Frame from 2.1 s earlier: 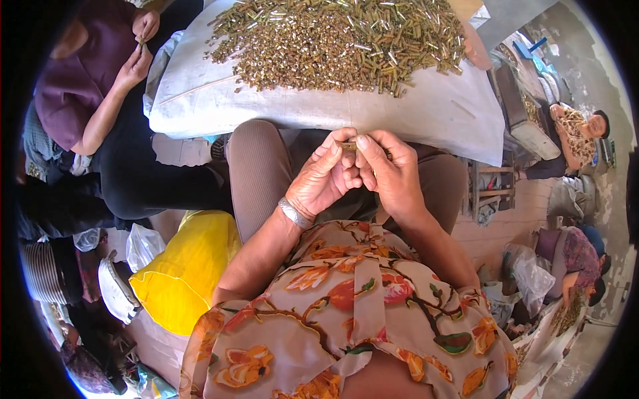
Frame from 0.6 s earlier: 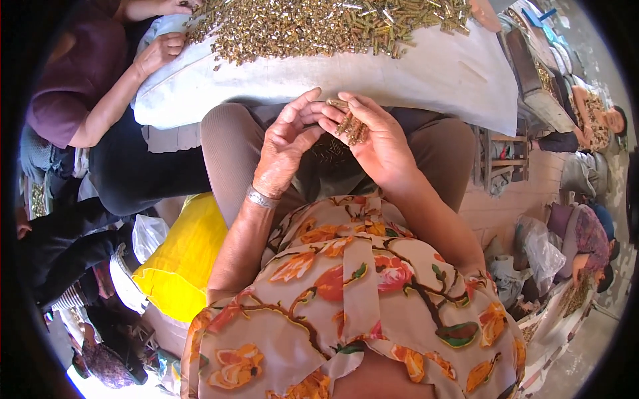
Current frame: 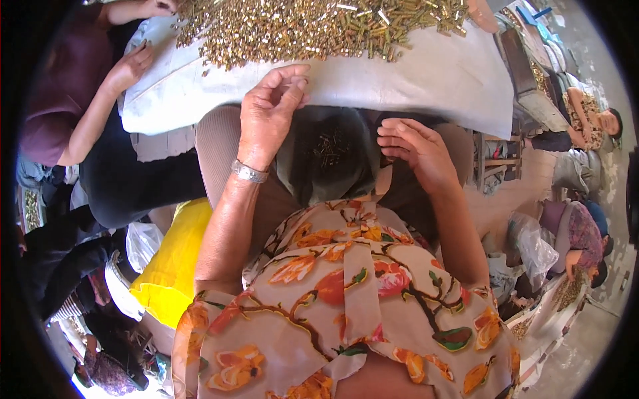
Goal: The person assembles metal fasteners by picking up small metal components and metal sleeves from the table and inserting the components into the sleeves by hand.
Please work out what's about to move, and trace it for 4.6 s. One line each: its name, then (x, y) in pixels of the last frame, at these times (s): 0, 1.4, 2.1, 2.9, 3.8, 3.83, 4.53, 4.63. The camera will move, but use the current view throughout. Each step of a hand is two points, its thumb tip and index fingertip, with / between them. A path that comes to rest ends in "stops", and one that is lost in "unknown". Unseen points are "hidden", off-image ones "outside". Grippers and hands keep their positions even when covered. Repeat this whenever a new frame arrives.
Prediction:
brass metal sleeve: hidden (377, 57) (373, 83) (363, 103) (357, 121) (357, 120) hidden hidden
left hand: (303, 85)/(306, 70) (324, 69)/(329, 63) (344, 83)/(350, 77) (343, 112)/(348, 97) (339, 121)/(347, 116) (339, 119)/(346, 114) (346, 71)/(349, 68) (343, 71)/(345, 67)
right hand: (402, 125)/(387, 123) (378, 53)/(377, 47) (385, 91)/(378, 80) (381, 109)/(373, 96) (373, 119)/(359, 120) (373, 117)/(359, 118) (384, 60)/(382, 58) (378, 68)/(379, 61)

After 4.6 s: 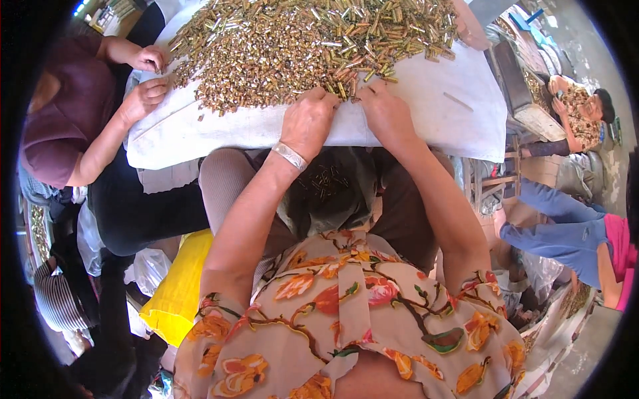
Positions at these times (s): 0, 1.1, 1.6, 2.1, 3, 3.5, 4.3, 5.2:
brass metal sleeve: hidden (349, 141) (347, 145) (338, 177) (328, 154) (327, 157) hidden hidden
brass metal sleeve: hidden hidden hidden hidden hidden hidden (369, 85) (338, 135)
left hand: (330, 110)/(332, 105) (322, 151)/(316, 126) (324, 156)/(314, 132) (325, 180)/(333, 170) (310, 158)/(322, 149) (310, 157)/(322, 149) (311, 105)/(304, 98) (330, 144)/(334, 128)
right hand: (365, 103)/(365, 96) (353, 148)/(357, 133) (353, 151)/(355, 138) (351, 169)/(340, 168) (344, 152)/(334, 152) (341, 155)/(336, 150) (362, 88)/(366, 87) (353, 138)/(348, 126)

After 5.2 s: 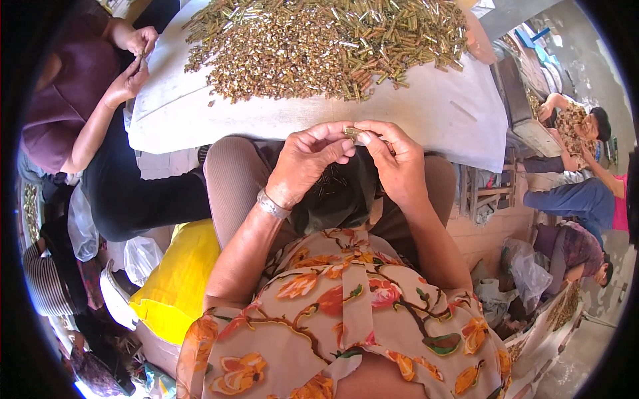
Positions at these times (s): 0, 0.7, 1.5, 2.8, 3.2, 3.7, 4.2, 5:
brass metal sleeve: (353, 132) (353, 141) (357, 147) hidden hidden hidden hidden hidden
brass metal sleeve: hidden hidden hidden (362, 89) (365, 124) (362, 133) (354, 136) hidden
small brass insert: hidden hidden hidden hidden (340, 120) (345, 134) (343, 136) hidden
left hand: (343, 140)/(348, 125) (334, 142)/(341, 136) (337, 149)/(341, 140) (336, 100)/(335, 91) (335, 123)/(335, 116) (338, 139)/(331, 121) (337, 142)/(330, 126) (334, 102)/(332, 93)
right hand: (368, 136)/(364, 124) (368, 148)/(365, 137) (372, 151)/(366, 137) (363, 91)/(367, 83) (370, 124)/(369, 113) (368, 140)/(370, 128) (366, 142)/(364, 130) (351, 94)/(353, 100)

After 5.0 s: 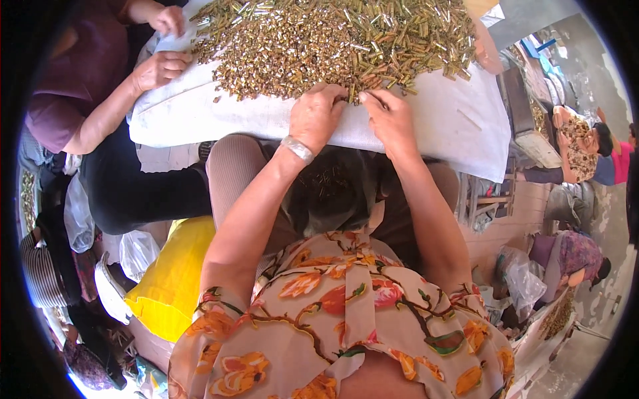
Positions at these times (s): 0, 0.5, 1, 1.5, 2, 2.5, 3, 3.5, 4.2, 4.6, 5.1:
brass metal sleeve: hidden (364, 96) (361, 142) (359, 146) (348, 178) (351, 170) hidden hidden hidden hidden hidden
brass metal sleeve: hidden hidden hidden hidden hidden hidden hidden (385, 92) (361, 142) (360, 142) (351, 182)
left hand: (343, 105)/(342, 96) (341, 102)/(340, 94) (342, 143)/(342, 126) (343, 152)/(339, 130) (337, 182)/(344, 174) (337, 169)/(344, 162) (356, 115)/(355, 110) (356, 100)/(360, 96) (341, 141)/(345, 130) (344, 147)/(344, 130) (341, 180)/(349, 172)
right hand: (362, 97)/(362, 103) (367, 94)/(362, 94) (371, 148)/(366, 138) (371, 153)/(370, 141) (364, 170)/(350, 169) (364, 165)/(348, 165) (383, 96)/(376, 96) (384, 95)/(385, 91) (371, 151)/(368, 139) (369, 151)/(368, 140) (365, 168)/(350, 175)

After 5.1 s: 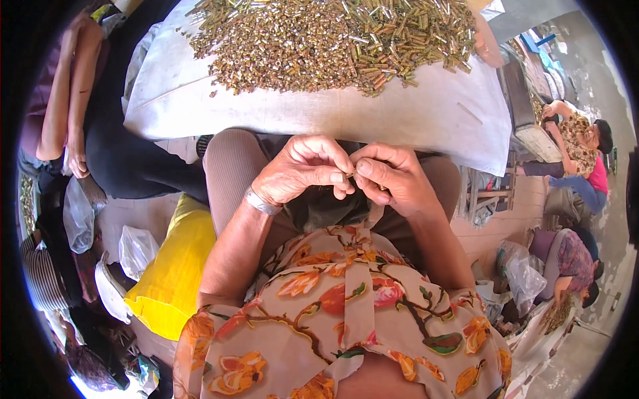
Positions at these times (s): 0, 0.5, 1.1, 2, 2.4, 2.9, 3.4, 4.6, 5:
brass metal sleeve: hidden hidden (387, 78) (368, 136) (362, 139) (357, 168) (367, 153) hidden hidden
left hand: (341, 173)/(348, 165) (356, 107)/(358, 97) (350, 100)/(351, 97) (342, 141)/(336, 121) (344, 144)/(337, 124) (348, 173)/(357, 160) (358, 150)/(366, 142) (344, 130)/(351, 121) (341, 132)/(348, 128)
right hand: (365, 161)/(349, 168) (391, 112)/(386, 102) (384, 84)/(386, 73) (372, 143)/(368, 129) (372, 146)/(369, 132) (375, 155)/(362, 155) (385, 145)/(369, 146) (389, 123)/(384, 116) (385, 136)/(384, 126)

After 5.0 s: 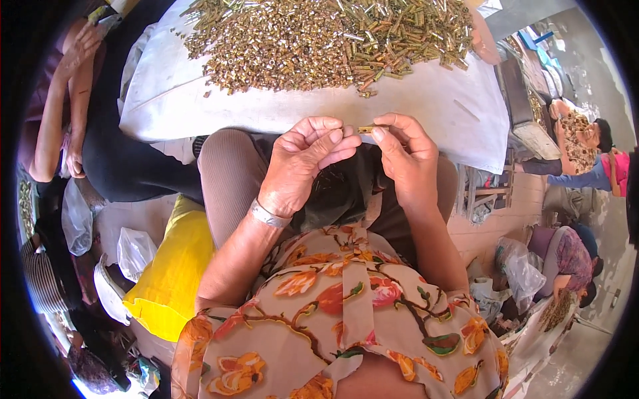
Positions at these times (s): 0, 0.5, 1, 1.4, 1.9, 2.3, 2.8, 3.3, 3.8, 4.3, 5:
brass metal sleeve: (368, 130) (359, 135) (359, 137) (356, 138) (352, 173) (348, 157) (349, 146) (343, 142) (340, 141) (345, 138) hidden
left hand: (334, 131)/(342, 127) (337, 139)/(341, 129) (339, 142)/(340, 130) (338, 145)/(342, 138) (339, 177)/(347, 168) (329, 156)/(339, 153) (320, 138)/(331, 142) (321, 135)/(326, 139) (323, 137)/(330, 134) (325, 134)/(339, 124) (326, 101)/(327, 96)
right hand: (379, 135)/(378, 124) (370, 144)/(373, 133) (371, 149)/(372, 137) (371, 146)/(373, 135) (367, 170)/(359, 164) (364, 155)/(354, 152) (358, 149)/(350, 139) (357, 147)/(352, 137) (355, 143)/(344, 141) (367, 135)/(354, 141) (356, 74)/(352, 66)

